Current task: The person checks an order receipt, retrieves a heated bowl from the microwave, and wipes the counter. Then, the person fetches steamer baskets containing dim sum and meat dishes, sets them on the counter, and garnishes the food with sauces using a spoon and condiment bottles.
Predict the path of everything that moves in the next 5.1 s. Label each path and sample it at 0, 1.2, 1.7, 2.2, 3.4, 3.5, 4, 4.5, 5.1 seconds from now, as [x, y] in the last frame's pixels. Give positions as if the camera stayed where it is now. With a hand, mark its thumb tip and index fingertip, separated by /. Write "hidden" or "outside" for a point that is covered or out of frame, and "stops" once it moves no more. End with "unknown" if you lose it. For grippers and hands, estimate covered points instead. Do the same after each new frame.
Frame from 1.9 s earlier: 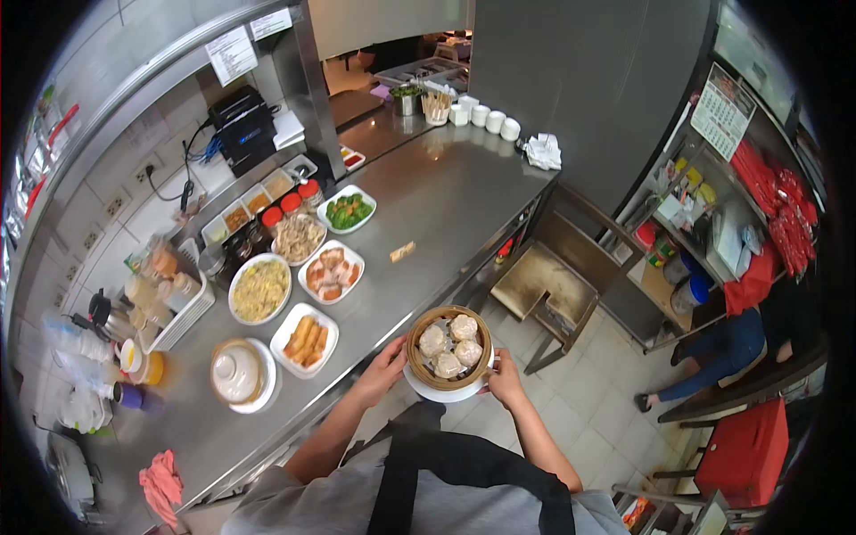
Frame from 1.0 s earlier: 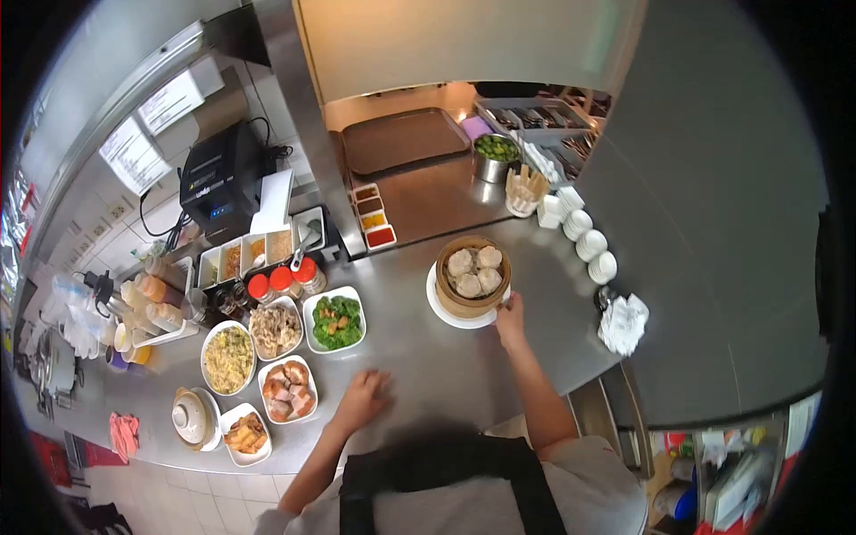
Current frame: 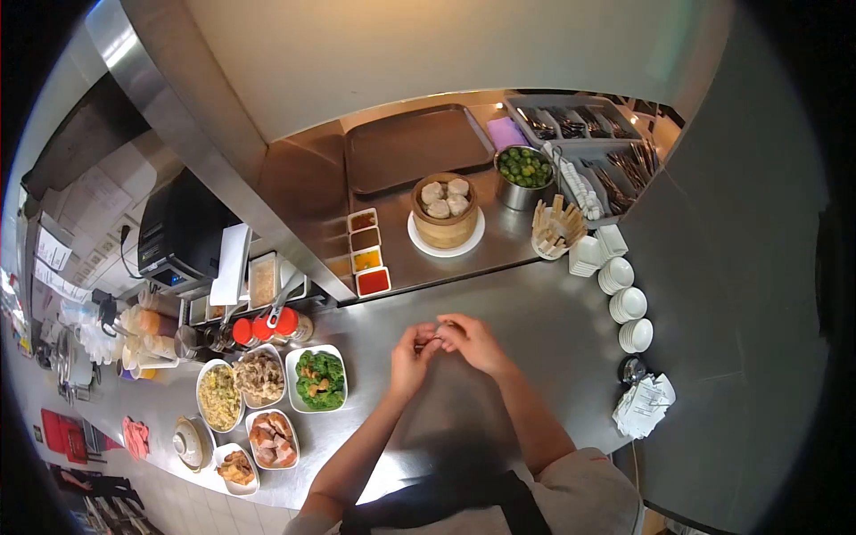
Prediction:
left hand: [438, 343]/[430, 326] outside outside outside outside stops
right hand: [442, 328]/[440, 321] outside outside outside unknown

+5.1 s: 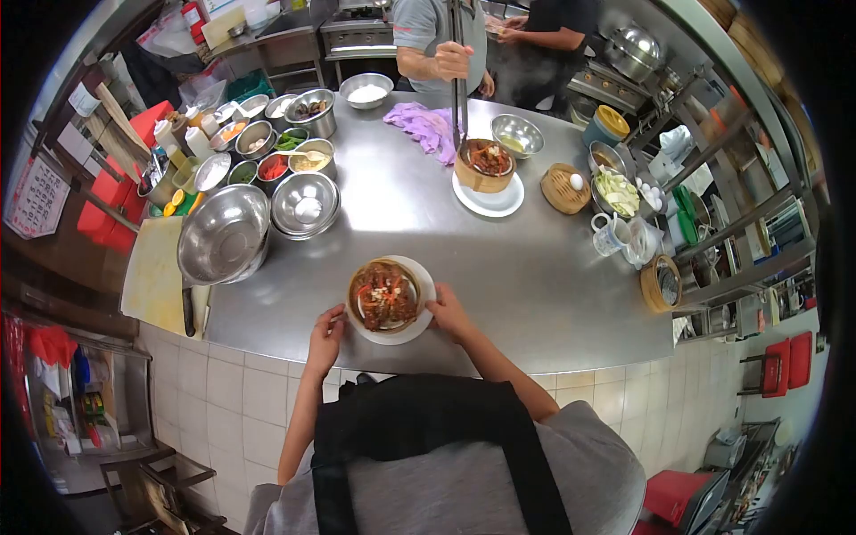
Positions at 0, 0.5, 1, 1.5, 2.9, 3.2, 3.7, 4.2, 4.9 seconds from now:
bamboo steamer of braised meat on white plate: [385, 297] [379, 300] [378, 303] [376, 312] outside outside outside outside hidden
bamboo steamer of braised meat on white plate: [486, 166] [486, 166] [491, 178] [497, 187] outside outside outside outside outside
left hand: [341, 323]/[343, 308] [347, 333]/[346, 327] [348, 330]/[344, 330] [355, 345]/[343, 335] outside outside outside outside outside
right hand: [427, 302]/[428, 285] [496, 232]/[496, 234] [513, 199]/[513, 203] [520, 206]/[524, 201] outside outside outside outside outside

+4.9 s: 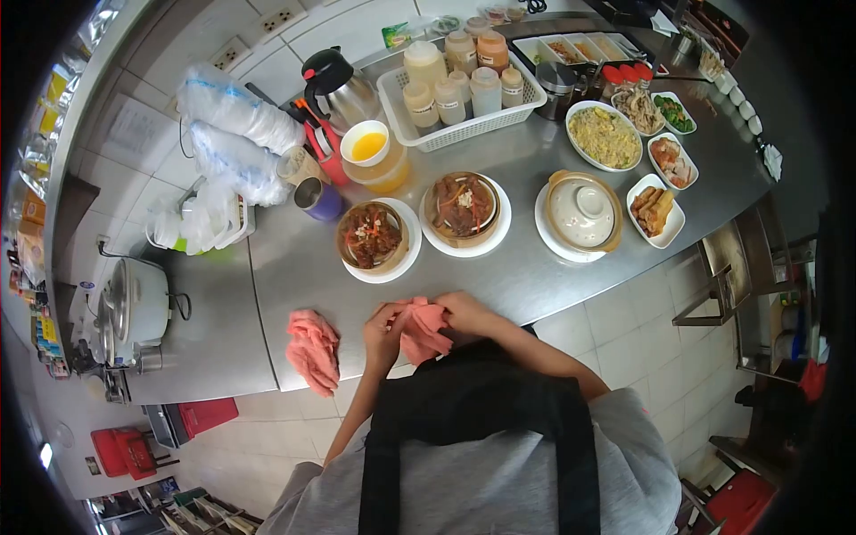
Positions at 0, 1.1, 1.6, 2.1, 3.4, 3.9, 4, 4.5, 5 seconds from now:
pink cleaning cloth: [423, 329] [421, 269] [440, 274] [421, 292] [426, 300] [418, 294] [417, 294] [421, 286] [416, 295]
left hand: [409, 313]/[409, 308] [364, 274]/[341, 239] [374, 274]/[337, 242] stops
right hand: [442, 313]/[429, 307] [411, 246]/[415, 239] [399, 254]/[400, 245] [414, 260]/[413, 241] [419, 258]/[412, 256] [406, 245]/[410, 238] [407, 243]/[408, 237] [432, 287]/[436, 281] [410, 266]/[416, 257]

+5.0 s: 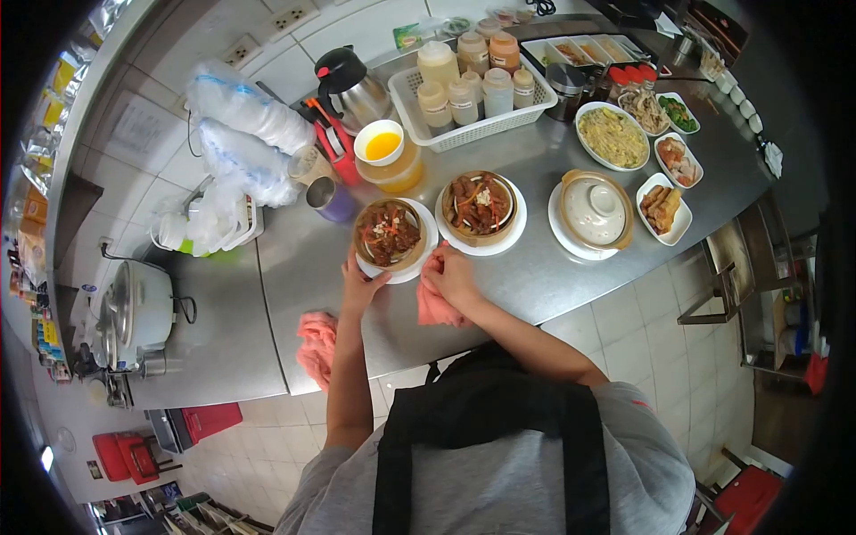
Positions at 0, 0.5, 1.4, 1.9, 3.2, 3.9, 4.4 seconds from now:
pink cleaning cloth: [436, 297] [428, 296] [406, 330] [409, 348] [436, 344] stops
small glass jar of dark sauce: hidden hidden [583, 89] [583, 89] [615, 72] [551, 209] [509, 244]
small metal spoon: hidden hidden hidden [595, 61] hidden hidden [537, 223]
left hand: [390, 275]/[355, 241] [389, 276]/[357, 241] [399, 300]/[368, 290] [460, 308]/[431, 297] [512, 249]/[477, 231] [577, 219]/[540, 178] [529, 247]/[490, 216]
right hand: [429, 267]/[435, 258] [415, 273]/[422, 257] [601, 135]/[596, 129] [599, 64]/[602, 64] [615, 73]/[622, 51] [600, 206]/[587, 185] [553, 236]/[548, 220]

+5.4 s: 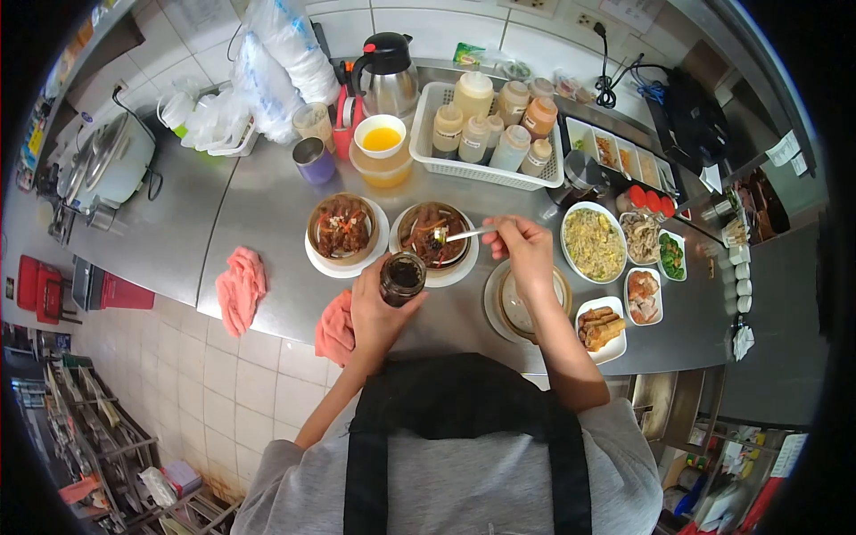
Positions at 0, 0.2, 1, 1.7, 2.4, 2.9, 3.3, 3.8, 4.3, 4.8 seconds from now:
small glass jar of dark sauce: [403, 278] [393, 280] [388, 283] [393, 283] [384, 284] [364, 280] [335, 276] [319, 289] stops
small metal spoon: [463, 235] [458, 220] [447, 230] [429, 249] [409, 271] [384, 265] [348, 218] [350, 204] [352, 204] [342, 212]
left hand: [423, 295]/[388, 256] [413, 295]/[376, 259] [410, 299]/[375, 263] [411, 298]/[375, 259] [403, 297]/[365, 261] [387, 293]/[347, 262] [356, 285]/[322, 266] [339, 295]/[308, 279] stops
right hand: [501, 220]/[487, 223] [483, 215]/[477, 216] [462, 234]/[460, 228] [453, 285]/[449, 272] [433, 254]/[423, 258] [411, 246]/[401, 252] [376, 204]/[369, 207] [367, 196]/[365, 196] [365, 201]/[366, 199] [356, 211]/[356, 208]

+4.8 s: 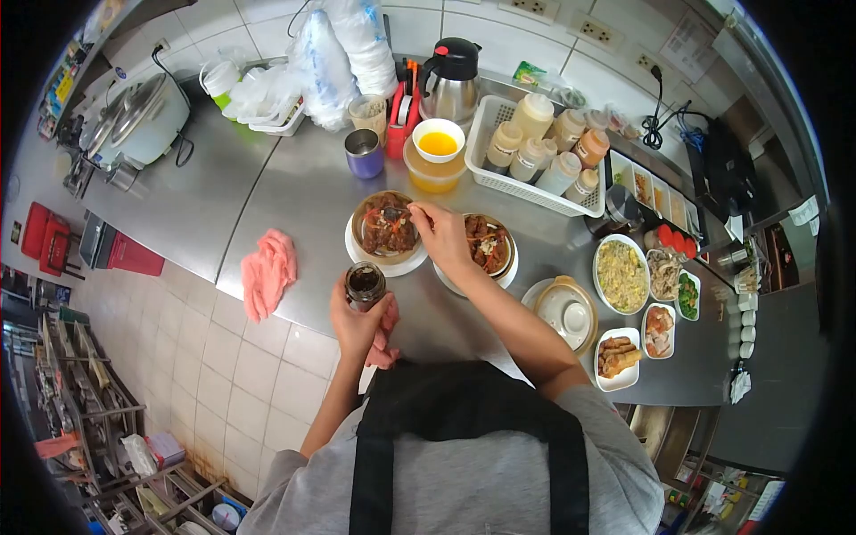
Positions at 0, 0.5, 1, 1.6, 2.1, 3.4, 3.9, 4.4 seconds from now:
small glass jar of dark sauce: [365, 286] [373, 287] [424, 273] [589, 235] [577, 237] stops
small metal spoon: [401, 211] [395, 212] [476, 221] [670, 213] [661, 210] [515, 218] [527, 226] [394, 200]
left hand: [389, 295]/[356, 274] [396, 299]/[363, 272] [447, 291]/[418, 256] [597, 258]/[587, 221] [581, 259]/[574, 224] [403, 327]/[401, 304] [395, 325]/[397, 307] [392, 324]/[394, 307]
right hand: [416, 212]/[415, 209] [412, 221]/[410, 212] [516, 217]/[501, 215] [671, 217]/[667, 220] [658, 215]/[652, 218] [539, 209]/[529, 211] [553, 214]/[541, 215] [402, 195]/[401, 193]

